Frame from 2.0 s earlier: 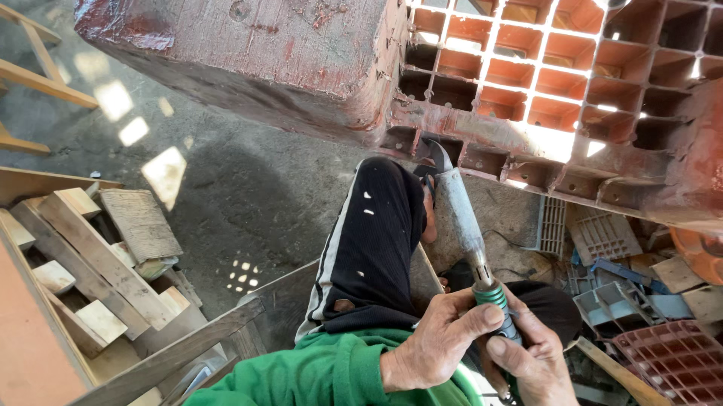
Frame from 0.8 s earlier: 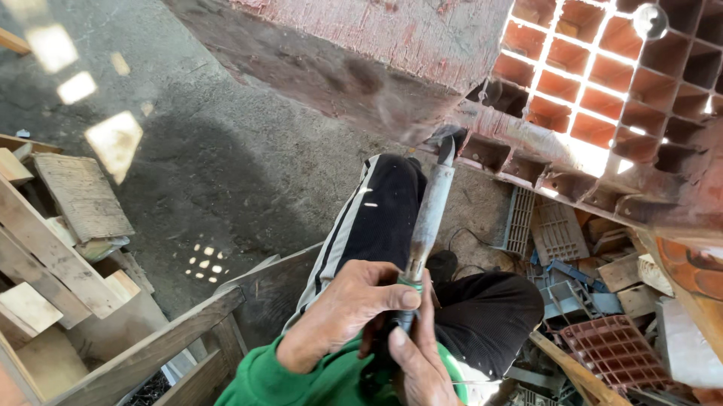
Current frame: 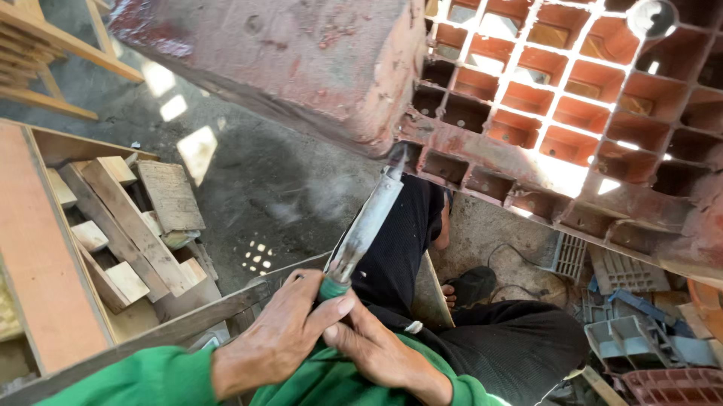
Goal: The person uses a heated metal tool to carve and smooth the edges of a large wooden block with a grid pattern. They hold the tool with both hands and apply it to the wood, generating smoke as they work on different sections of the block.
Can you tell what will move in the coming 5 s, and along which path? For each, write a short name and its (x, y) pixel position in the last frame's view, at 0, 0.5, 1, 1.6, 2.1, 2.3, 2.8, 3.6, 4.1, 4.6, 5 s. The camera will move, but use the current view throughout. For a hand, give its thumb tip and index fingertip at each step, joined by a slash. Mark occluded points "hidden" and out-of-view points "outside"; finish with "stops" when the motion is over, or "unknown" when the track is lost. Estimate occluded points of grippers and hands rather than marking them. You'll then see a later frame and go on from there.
soldering iron with green and black handle: (352, 248) (336, 261) (344, 278) (369, 270) (369, 266) (367, 268) (368, 269) (363, 267) (368, 264) stops
left hand: (336, 309)/(336, 299) (304, 318)/(305, 301) (287, 320)/(306, 302) (313, 328)/(314, 312) (311, 326)/(316, 306) (311, 329)/(318, 302) (304, 327)/(304, 306) (311, 317)/(316, 300) (315, 314)/(317, 307) (321, 324)/(329, 309) (323, 323)/(327, 314)
right hand: (325, 330)/(315, 281) (423, 286)/(416, 261) (297, 342)/(304, 314) (320, 334)/(325, 304) (320, 335)/(321, 308) (314, 332)/(312, 306) (320, 329)/(329, 305) (320, 327)/(320, 300) (327, 330)/(327, 302) (323, 336)/(323, 299) (329, 333)/(326, 299)

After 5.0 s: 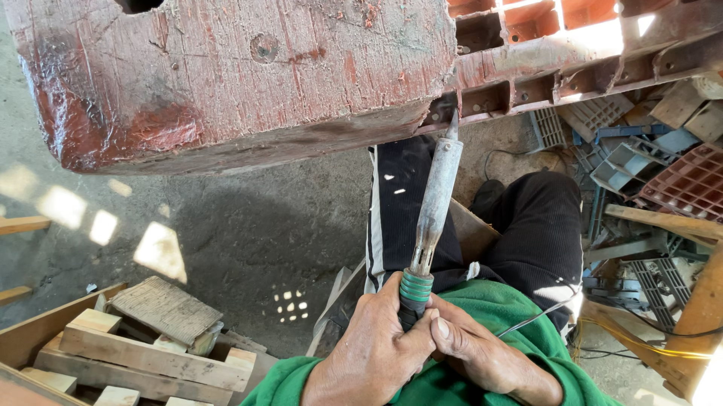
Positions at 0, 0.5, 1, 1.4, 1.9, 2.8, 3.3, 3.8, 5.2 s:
soldering iron with green and black handle: (427, 237) (429, 237) (430, 236) (433, 235) (430, 237) (469, 243) (494, 249) (447, 264) (472, 271)
left hand: (437, 316)/(427, 307) (439, 317)/(430, 303) (438, 319)/(433, 298) (442, 320)/(429, 297) (470, 317)/(457, 289) (538, 317)/(511, 276) (511, 310)/(524, 279) (412, 250)/(400, 224) (370, 134)/(346, 114)
right hand: (443, 321)/(399, 296) (441, 321)/(402, 299) (444, 321)/(403, 300) (450, 318)/(413, 293) (480, 324)/(437, 293) (508, 345)/(500, 273) (555, 355)/(517, 290) (477, 323)/(468, 279) (555, 320)/(518, 303)

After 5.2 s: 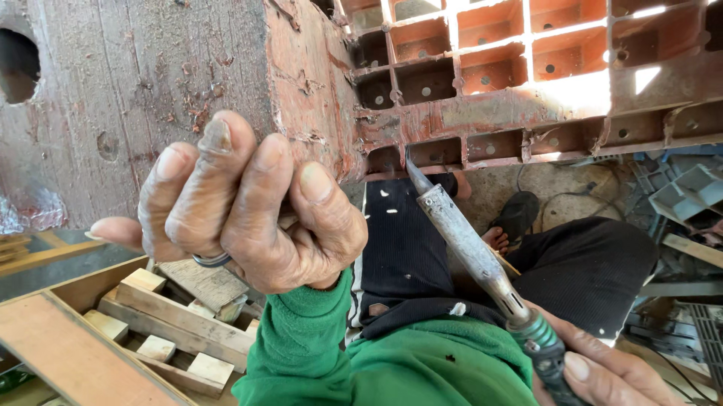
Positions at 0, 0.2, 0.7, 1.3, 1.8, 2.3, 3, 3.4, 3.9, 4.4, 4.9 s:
soldering iron with green and black handle: (495, 282) (512, 290) (547, 288) (558, 290) (556, 291) (557, 295) (553, 303) (557, 304) (541, 296) (536, 294) (515, 296)
left hand: (309, 174)/(285, 154) (330, 178)/(310, 149) (351, 183)/(332, 162) (354, 194)/(334, 158) (346, 183)/(330, 157) (349, 184)/(333, 161) (351, 195)/(337, 166) (352, 183)/(338, 167) (350, 179)/(336, 163) (344, 174)/(334, 160) (340, 179)/(320, 150)
right hand: (579, 355)/(544, 325) (600, 354)/(565, 328) (654, 375)/(615, 340) (661, 376)/(619, 340) (662, 375)/(620, 342) (669, 373)/(624, 342) (655, 381)/(616, 350) (653, 384)/(618, 350) (635, 379)/(602, 347) (638, 386)/(606, 353) (595, 368)/(566, 347)

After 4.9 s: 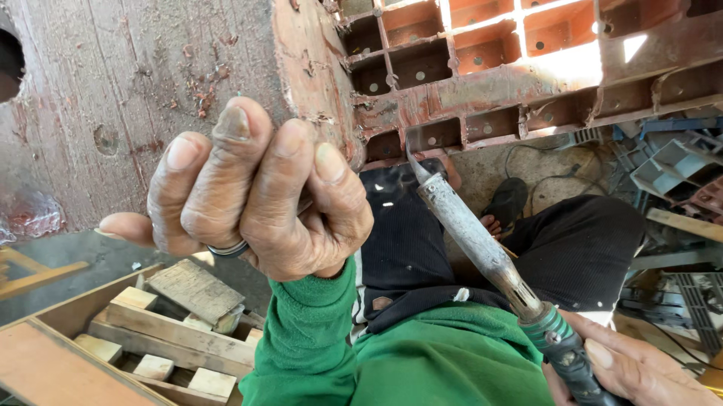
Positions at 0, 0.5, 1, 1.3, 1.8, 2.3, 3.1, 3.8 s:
soldering iron with green and black handle: (506, 280) (488, 273) (473, 276) (481, 270) (510, 233) (517, 233) (466, 239) (466, 237)
left hand: (328, 163)/(305, 134) (314, 158)/(290, 134) (309, 164)/(287, 142) (316, 154)/(292, 127) (315, 158)/(290, 131) (308, 166)/(282, 138) (305, 160)/(283, 142) (318, 99)/(300, 68)
right hand: (588, 340)/(559, 324) (579, 336)/(550, 316) (527, 347)/(504, 308) (514, 342)/(524, 283) (559, 289)/(558, 247) (558, 301)/(569, 244) (491, 296)/(501, 250) (518, 311)/(487, 260)

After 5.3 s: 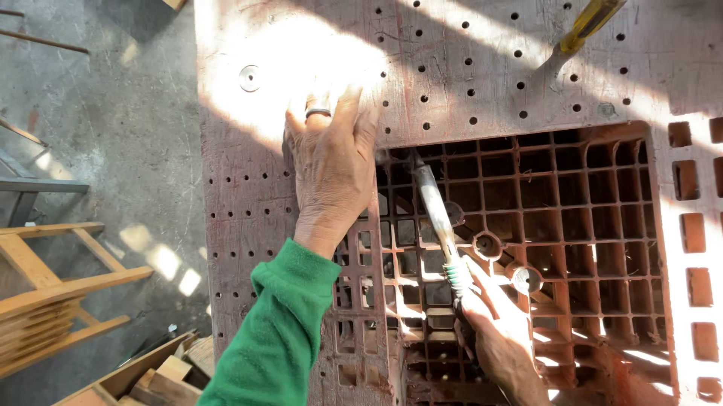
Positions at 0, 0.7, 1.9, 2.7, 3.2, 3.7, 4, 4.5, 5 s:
soldering iron with green and black handle: (447, 246) (435, 243) (432, 206) (428, 211) (427, 221) (430, 225) (429, 224) (436, 226) (433, 220)
left hand: (378, 104)/(356, 75) (379, 125)/(354, 95) (351, 80)/(332, 53) (361, 87)/(342, 62) (355, 84)/(336, 59) (367, 94)/(347, 67) (356, 91)/(341, 65) (363, 94)/(344, 70) (365, 90)/(345, 67)
right hand: (473, 310)/(476, 275) (455, 299)/(461, 256) (455, 260)/(456, 295) (443, 252)/(444, 290) (445, 267)/(435, 270) (444, 271)/(438, 294) (445, 271)/(444, 298) (455, 269)/(457, 301) (454, 273)/(451, 305)

